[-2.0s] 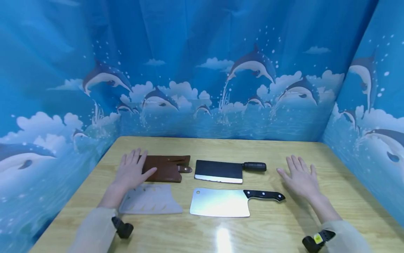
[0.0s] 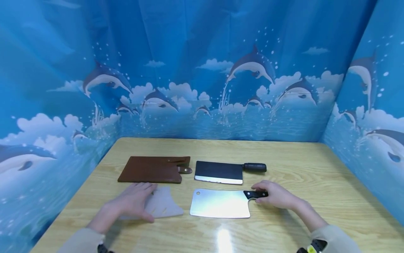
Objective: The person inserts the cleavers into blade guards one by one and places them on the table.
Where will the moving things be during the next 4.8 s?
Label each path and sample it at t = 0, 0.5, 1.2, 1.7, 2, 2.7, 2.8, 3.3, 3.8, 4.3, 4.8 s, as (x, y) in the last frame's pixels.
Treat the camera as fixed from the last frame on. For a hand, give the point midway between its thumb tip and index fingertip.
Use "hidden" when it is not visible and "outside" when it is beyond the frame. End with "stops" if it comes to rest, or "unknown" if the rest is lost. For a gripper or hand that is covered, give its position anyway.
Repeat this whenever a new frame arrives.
silver cleaver with riveted black handle: (230, 203) (231, 203) (231, 203) (236, 203) (238, 198) (233, 183) (231, 181) (229, 181) (230, 181) (231, 180) (234, 183)
translucent white plastic blade guard: (151, 203) (149, 204) (152, 196) (156, 194) (160, 193) (165, 190) (166, 191) (168, 192) (170, 193) (172, 192) (174, 194)
left hand: (155, 202) (154, 202) (159, 193) (163, 191) (166, 191) (173, 190) (174, 190) (175, 191) (177, 192) (179, 191) (182, 193)
right hand: (253, 195) (252, 196) (251, 197) (257, 199) (256, 194) (252, 183) (250, 182) (248, 181) (249, 181) (251, 180) (253, 181)

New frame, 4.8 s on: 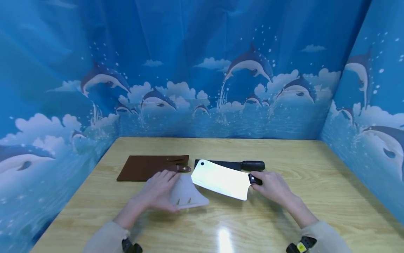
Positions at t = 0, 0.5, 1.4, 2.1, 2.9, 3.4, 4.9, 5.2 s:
silver cleaver with riveted black handle: (232, 181) (232, 182) (233, 189) (235, 198) (237, 198) (236, 202) (227, 202) (224, 200)
left hand: (180, 191) (181, 190) (179, 190) (180, 196) (182, 197) (186, 199) (182, 196) (185, 195)
right hand: (251, 180) (252, 180) (252, 185) (254, 189) (255, 187) (255, 190) (247, 196) (245, 194)

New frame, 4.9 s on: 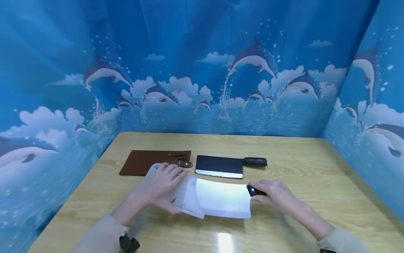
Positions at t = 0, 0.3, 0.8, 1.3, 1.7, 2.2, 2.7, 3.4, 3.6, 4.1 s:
silver cleaver with riveted black handle: (229, 198) (226, 196) (222, 197) (221, 198) (218, 196) (219, 193) (202, 189) (202, 195) (201, 195) (194, 199)
translucent white plastic blade guard: (174, 189) (177, 189) (175, 189) (174, 191) (174, 188) (175, 187) (190, 189) (191, 195) (190, 196) (182, 201)
left hand: (184, 192) (187, 191) (185, 191) (184, 193) (184, 191) (187, 191) (201, 192) (195, 194) (194, 195) (187, 198)
right hand: (249, 192) (247, 191) (243, 192) (240, 193) (239, 191) (238, 189) (224, 187) (223, 190) stops

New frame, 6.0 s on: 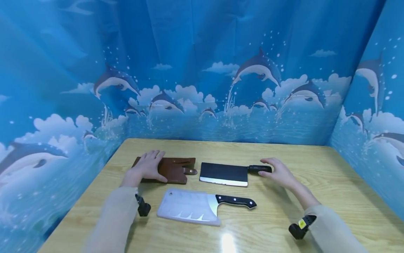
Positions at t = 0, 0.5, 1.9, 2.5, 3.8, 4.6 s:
brown leather blade sheath: (162, 169) (161, 170) (153, 171) (154, 173) (177, 177) (182, 177)
left hand: (165, 166) (165, 170) (156, 172) (160, 171) (182, 177) (188, 179)
right hand: (259, 166) (255, 167) (250, 171) (250, 172) (256, 172) (249, 172)

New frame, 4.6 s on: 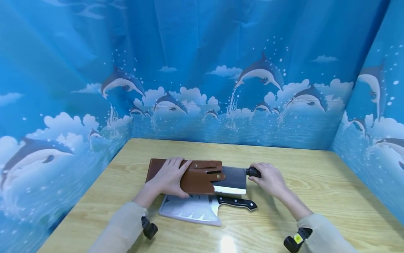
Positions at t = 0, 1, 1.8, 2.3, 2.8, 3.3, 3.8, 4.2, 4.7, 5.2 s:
black-bladed cleaver: (230, 179) (229, 177) (230, 183) (230, 183) (229, 186) (246, 169) (246, 169) (243, 168) stops
brown leather blade sheath: (184, 176) (183, 174) (194, 176) (193, 175) (196, 176) (200, 179) (200, 178) (199, 178) (199, 173) (203, 172)
left hand: (190, 178) (190, 175) (199, 177) (199, 177) (201, 178) (206, 180) (206, 180) (205, 179) (204, 175) (208, 173)
right hand: (250, 173) (253, 171) (246, 172) (251, 171) (248, 169) (242, 170) (242, 169) (238, 167) stops

